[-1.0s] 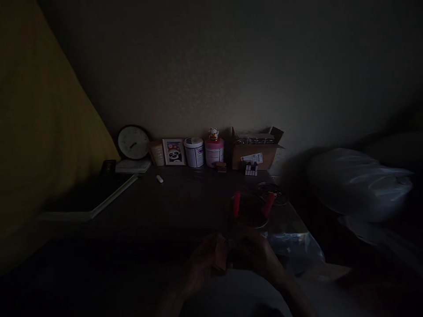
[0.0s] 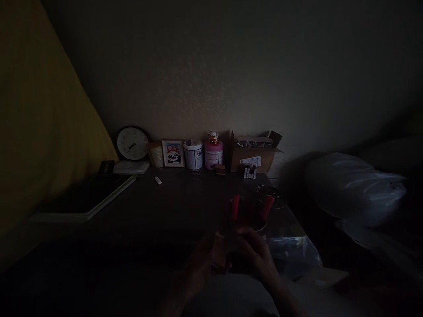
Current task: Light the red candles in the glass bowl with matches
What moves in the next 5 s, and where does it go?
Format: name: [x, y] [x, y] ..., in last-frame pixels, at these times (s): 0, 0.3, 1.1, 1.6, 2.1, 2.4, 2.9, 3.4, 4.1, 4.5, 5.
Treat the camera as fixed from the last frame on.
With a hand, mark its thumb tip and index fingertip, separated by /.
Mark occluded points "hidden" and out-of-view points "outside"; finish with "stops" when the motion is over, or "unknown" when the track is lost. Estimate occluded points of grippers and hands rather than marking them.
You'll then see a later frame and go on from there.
small reddish-brown matchbox: [219, 250] [218, 245] [224, 244] [228, 242] [228, 241] [237, 251] [245, 258] [253, 252] [201, 253] [199, 258] [197, 261]
wooden matchstick: hidden hidden hidden hidden [248, 237] hidden hidden hidden [288, 229] stops
left hand: [213, 244]/[219, 232] [212, 245]/[216, 227] [219, 244]/[222, 237] [227, 243]/[224, 234] [225, 241]/[227, 230] [233, 252]/[234, 242] [247, 258]/[247, 249] [256, 250]/[254, 244] [200, 254]/[200, 246] [192, 262]/[193, 255] [189, 261]/[192, 254]
right hand: [238, 239]/[236, 235] [224, 264]/[227, 231] [229, 258]/[229, 234] [235, 251]/[234, 235] [250, 238]/[245, 236] [253, 250]/[246, 242] [271, 264]/[263, 257] [291, 267]/[286, 259] [303, 234]/[295, 230] [307, 233]/[298, 229] [301, 232]/[293, 229]

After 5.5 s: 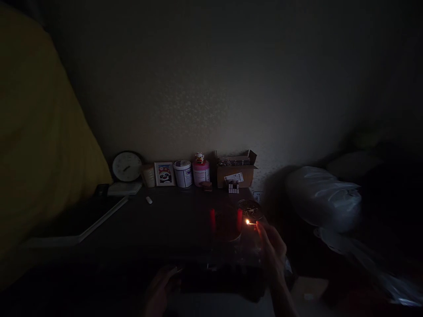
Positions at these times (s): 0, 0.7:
wooden matchstick: [252, 224] [245, 203]
right hand: [258, 226]/[256, 226] [253, 206]/[252, 207]

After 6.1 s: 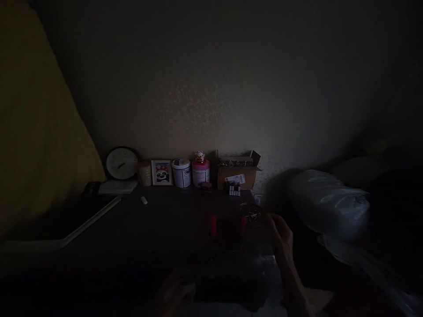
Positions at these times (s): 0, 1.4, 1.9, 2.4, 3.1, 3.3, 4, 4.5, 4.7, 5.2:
small reddish-brown matchbox: [187, 289] [205, 275] [209, 286] [208, 287] [206, 309] [206, 309] [201, 282] [198, 276] [199, 275] [204, 272]
left hand: [187, 279]/[187, 276] [201, 271]/[210, 262] [199, 276]/[208, 270] [200, 271]/[215, 278] [206, 283]/[215, 285] [206, 286]/[214, 288] [194, 272]/[201, 257] [197, 281]/[200, 266] [187, 268]/[199, 262] [183, 284]/[196, 272]
right hand: [267, 218]/[263, 217] [213, 292]/[212, 265] [217, 276]/[213, 281] [220, 272]/[217, 280] [222, 284]/[216, 293] [220, 286]/[212, 288] [220, 269]/[216, 265] [208, 291]/[208, 285] [210, 294]/[211, 270] [213, 281]/[211, 274]

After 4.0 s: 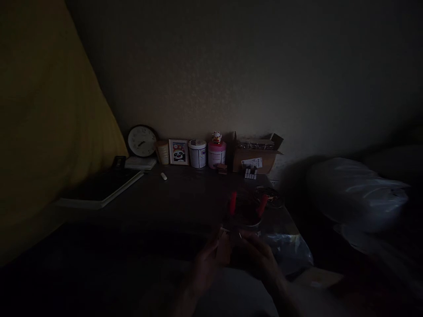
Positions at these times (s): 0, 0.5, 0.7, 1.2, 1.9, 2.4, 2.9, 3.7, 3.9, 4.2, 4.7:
small reddish-brown matchbox: [223, 247] [221, 242] [221, 241] [227, 240] [239, 235] [240, 235] [240, 238] [245, 233] [245, 232] [246, 233] [200, 233]
wooden matchstick: [241, 237] hidden hidden hidden [262, 232] [259, 231] hidden hidden hidden [257, 226] [275, 217]
left hand: [217, 239]/[222, 227] [220, 246]/[222, 235] [211, 235]/[221, 232] [208, 246]/[217, 239] [238, 234]/[241, 224] [238, 233]/[242, 226] [238, 236]/[237, 228] [243, 233]/[247, 228] [244, 231]/[246, 226] [243, 229]/[246, 227] [198, 234]/[201, 230]
right hand: [243, 239]/[237, 235] [231, 255]/[230, 250] [232, 257]/[233, 239] [235, 247]/[233, 242] [266, 232]/[264, 230] [261, 232]/[254, 227] [255, 239]/[247, 230] [262, 238]/[258, 230] [268, 243]/[262, 232] [262, 234]/[256, 226] [287, 225]/[283, 217]

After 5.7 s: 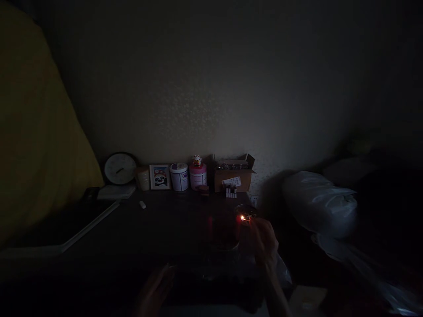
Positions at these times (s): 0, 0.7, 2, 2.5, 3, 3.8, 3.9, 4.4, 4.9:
wooden matchstick: [247, 219] [243, 217] [244, 216] [245, 215] [257, 214] [264, 220] [263, 222] [263, 223] hidden
left hand: [162, 291]/[166, 281] [155, 283]/[162, 280] [156, 280]/[163, 271] [153, 281]/[161, 272] [155, 278]/[163, 269] [153, 277]/[163, 269] [152, 278]/[162, 270] [158, 278]/[164, 270] [161, 276]/[167, 270]
right hand: [252, 222]/[251, 222] [248, 219]/[246, 219] [248, 219]/[247, 218] [250, 217]/[249, 217] [264, 218]/[263, 219] [272, 224]/[271, 224] [271, 224]/[270, 225] [268, 224]/[267, 224] [250, 213]/[250, 212]

